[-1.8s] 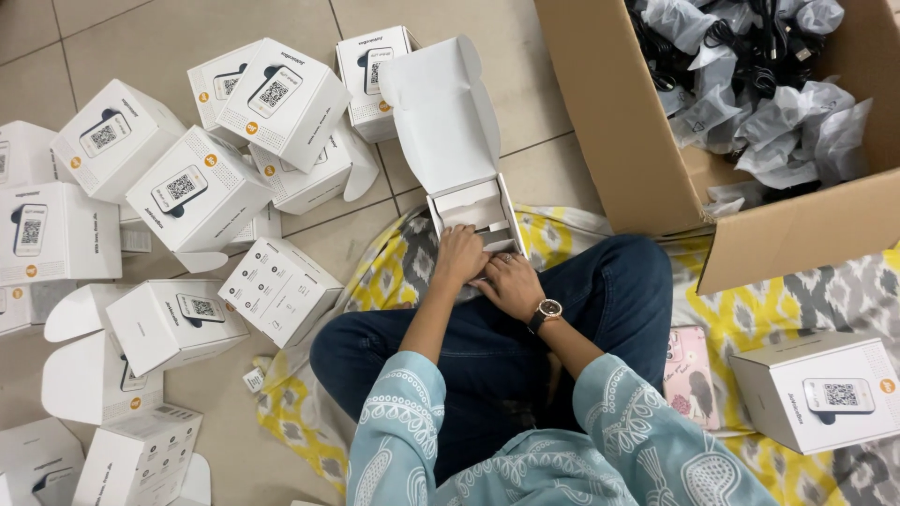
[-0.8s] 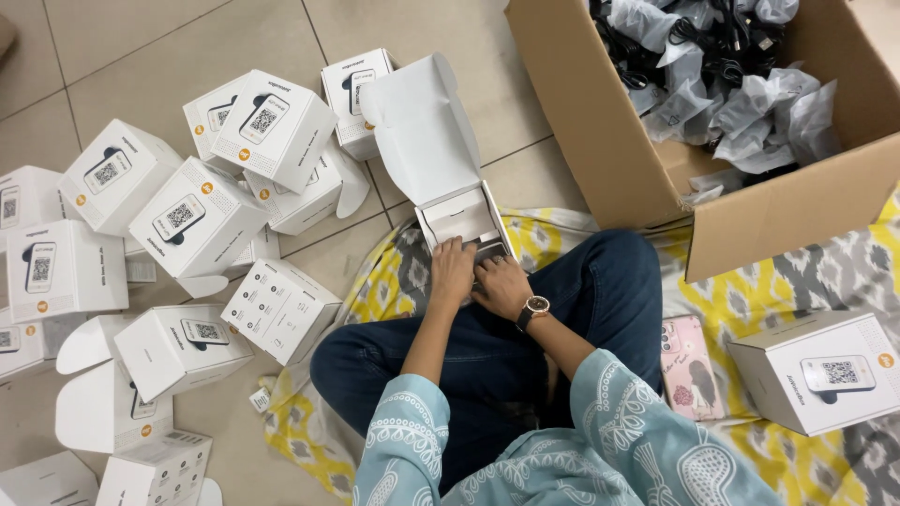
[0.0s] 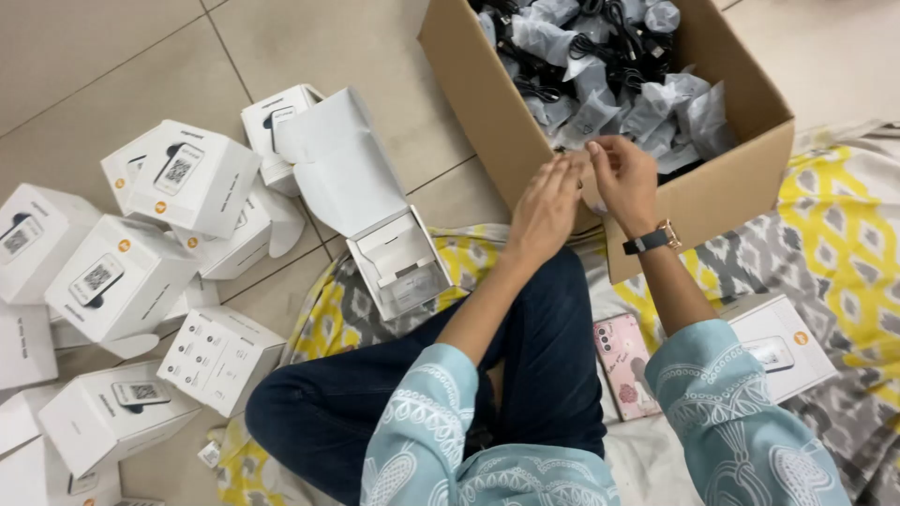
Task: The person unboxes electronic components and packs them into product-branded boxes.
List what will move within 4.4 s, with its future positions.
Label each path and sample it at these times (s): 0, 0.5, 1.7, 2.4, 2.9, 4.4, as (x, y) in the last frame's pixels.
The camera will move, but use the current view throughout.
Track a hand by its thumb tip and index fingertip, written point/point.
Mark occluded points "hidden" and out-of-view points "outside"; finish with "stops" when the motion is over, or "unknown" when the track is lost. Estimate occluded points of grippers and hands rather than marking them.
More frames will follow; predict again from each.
coiled black cable: hidden (567, 158) (567, 158) (569, 166) (573, 171) (466, 239)
left hand: (572, 193)/(569, 164) (625, 184)/(599, 207) (628, 172)/(608, 189) (622, 175)/(609, 187) (619, 180)/(609, 186) (433, 248)/(400, 217)
right hand: (590, 146)/(590, 145) (601, 110)/(606, 103) (591, 126)/(588, 122) (572, 186)/(556, 147) (581, 186)/(567, 174) (498, 236)/(495, 213)

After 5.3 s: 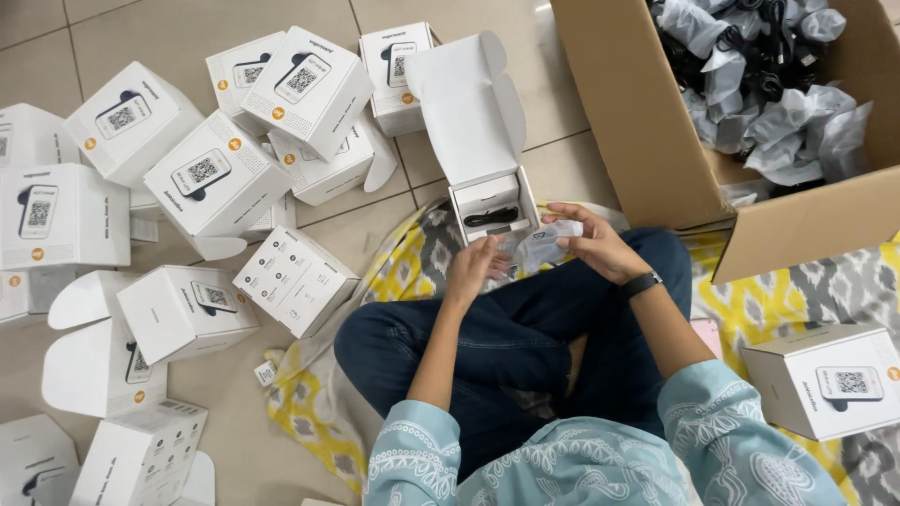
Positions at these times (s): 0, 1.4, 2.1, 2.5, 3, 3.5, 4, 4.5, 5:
adapter in translucent plastic bag: (540, 245) (531, 235) (535, 229) (520, 258) (527, 242) (526, 248) (530, 258) (533, 255) (524, 253)
left hand: (493, 241)/(493, 237) (511, 251)/(514, 248) (513, 252)/(510, 244) (499, 240)/(502, 241) (494, 247)/(491, 233) (543, 283)/(498, 212) (545, 289)/(508, 226) (537, 277)/(518, 234) (535, 277)/(514, 241)
right hand: (561, 242)/(549, 208) (530, 232)/(518, 221) (541, 222)/(528, 220) (519, 237)/(514, 255) (552, 218)/(533, 236) (539, 224)/(524, 238) (526, 230)/(516, 248) (530, 221)/(512, 243) (533, 212)/(501, 220)

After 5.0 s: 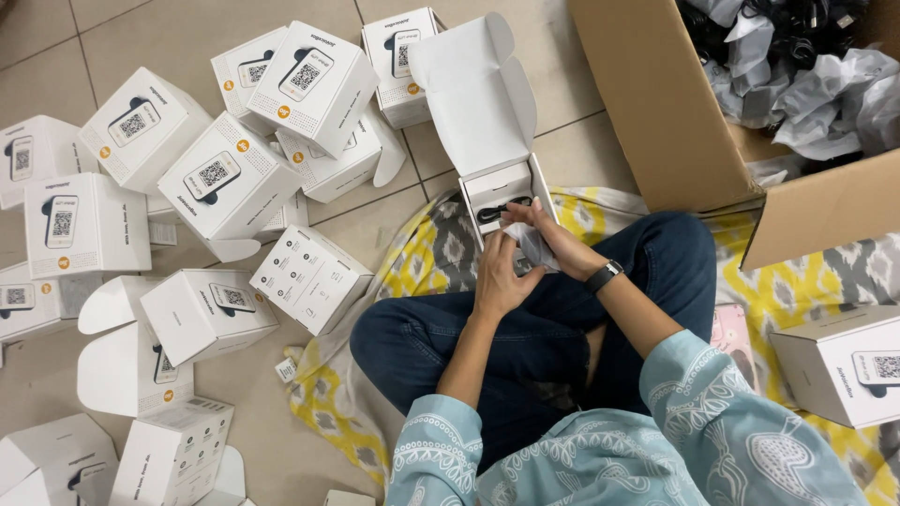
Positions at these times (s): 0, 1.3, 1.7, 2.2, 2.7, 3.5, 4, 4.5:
adapter in translucent plastic bag: (529, 245) (495, 191) (497, 189) (501, 190) (500, 192) (492, 196) hidden hidden
left hand: (541, 268)/(519, 232) (503, 212)/(495, 193) (499, 204)/(494, 191) (496, 205)/(488, 179) (485, 198)/(477, 171) (489, 215)/(488, 214) (479, 177)/(477, 178) (486, 217)/(492, 180)
right hand: (538, 202)/(505, 210) (517, 249)/(521, 207) stops

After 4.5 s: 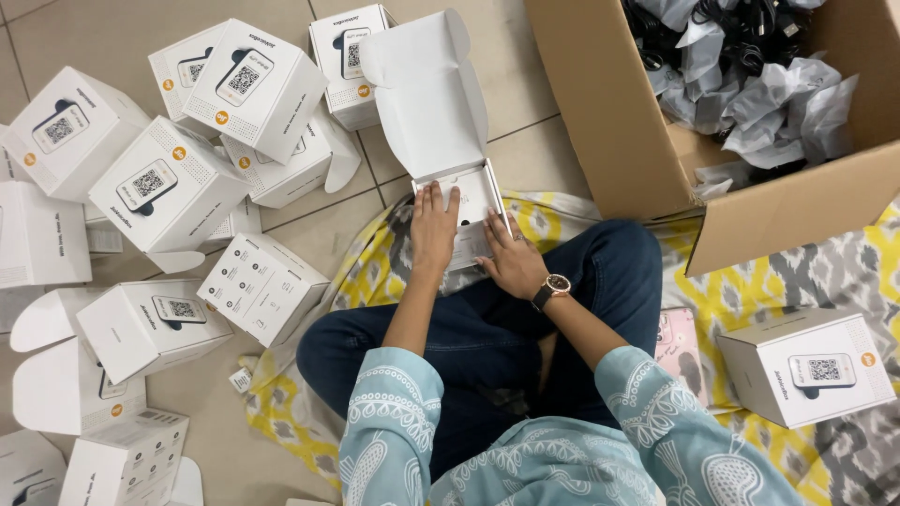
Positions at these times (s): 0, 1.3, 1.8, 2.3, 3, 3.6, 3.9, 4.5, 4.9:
white JioVoiceBox box: (458, 198) (460, 201) (477, 214) (474, 217) (471, 212) (474, 219) (474, 219) (470, 213) (469, 211)
left hand: (452, 225)/(457, 188) (451, 238)/(419, 208) (469, 249)/(451, 232) (466, 273)/(447, 250) (470, 243)/(428, 213) (472, 254)/(454, 256) (484, 268)/(468, 256) (478, 277)/(444, 248) (477, 273)/(441, 246)
right hand: (479, 258)/(488, 219) (482, 266)/(486, 230) (513, 221)/(518, 221) (518, 251)/(517, 237) (506, 218)/(510, 193) (504, 229)/(516, 237) (505, 230)/(519, 240) (496, 244)/(510, 229) (489, 265)/(507, 225)

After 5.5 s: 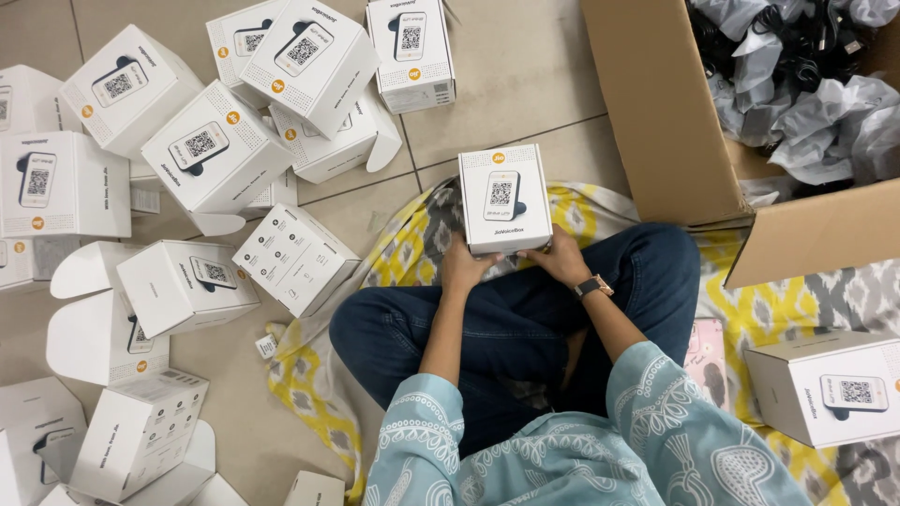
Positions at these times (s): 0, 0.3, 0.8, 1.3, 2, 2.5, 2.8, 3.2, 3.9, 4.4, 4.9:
white JioVoiceBox box: (505, 200) (506, 196) (508, 196) (508, 195) (837, 315) (791, 281) (855, 337) (887, 485) (865, 480) stops
white JioVoiceBox box: (834, 389) (834, 389) (834, 389) (834, 389) (834, 389) (855, 368) outside outside outside outside outside
left hand: (498, 257)/(466, 238) (494, 227)/(485, 234) (486, 224)/(477, 239) (487, 234)/(479, 234) (849, 311)/(826, 256) (797, 260)/(777, 243) (869, 308)/(843, 287) (896, 466)/(870, 436) (853, 495)/(832, 432) (827, 503)/(814, 438) (772, 354)/(777, 331)
right hand: (522, 253)/(540, 230) (529, 233)/(542, 226) (539, 223)/(534, 229) (544, 240)/(544, 226) (812, 377)/(813, 360) (860, 387)/(847, 386) outside outside outside outside (845, 428)/(887, 433)

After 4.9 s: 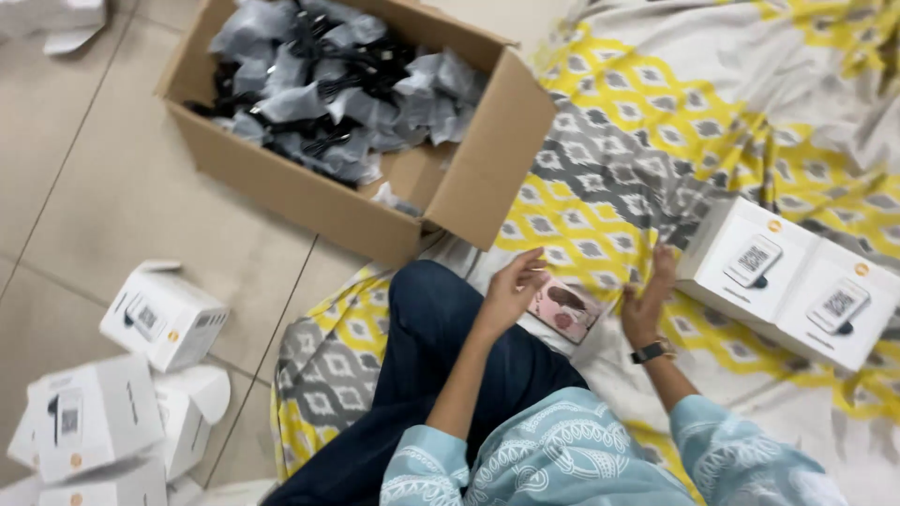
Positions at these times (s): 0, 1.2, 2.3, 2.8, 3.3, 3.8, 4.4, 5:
white JioVoiceBox box: hidden outside (145, 459) (302, 345) (320, 311) (321, 316) (284, 349) (243, 373)
yellow and grey patterned sheet: (612, 253) (612, 253) (612, 253) (521, 259) (566, 196) (552, 211) (499, 255) (499, 255)
left hand: (546, 278)/(541, 252) outside (162, 490)/outside (226, 420)/(244, 393) (329, 303)/(307, 290) (287, 299)/(275, 289) (266, 395)/(289, 378) (262, 465)/(280, 408)
right hand: (634, 278)/(667, 247) outside/(171, 490) (221, 396)/(237, 384) (346, 322)/(346, 317) (377, 287)/(365, 280) (374, 291)/(366, 283) (319, 321)/(330, 313) (331, 321)/(324, 322)

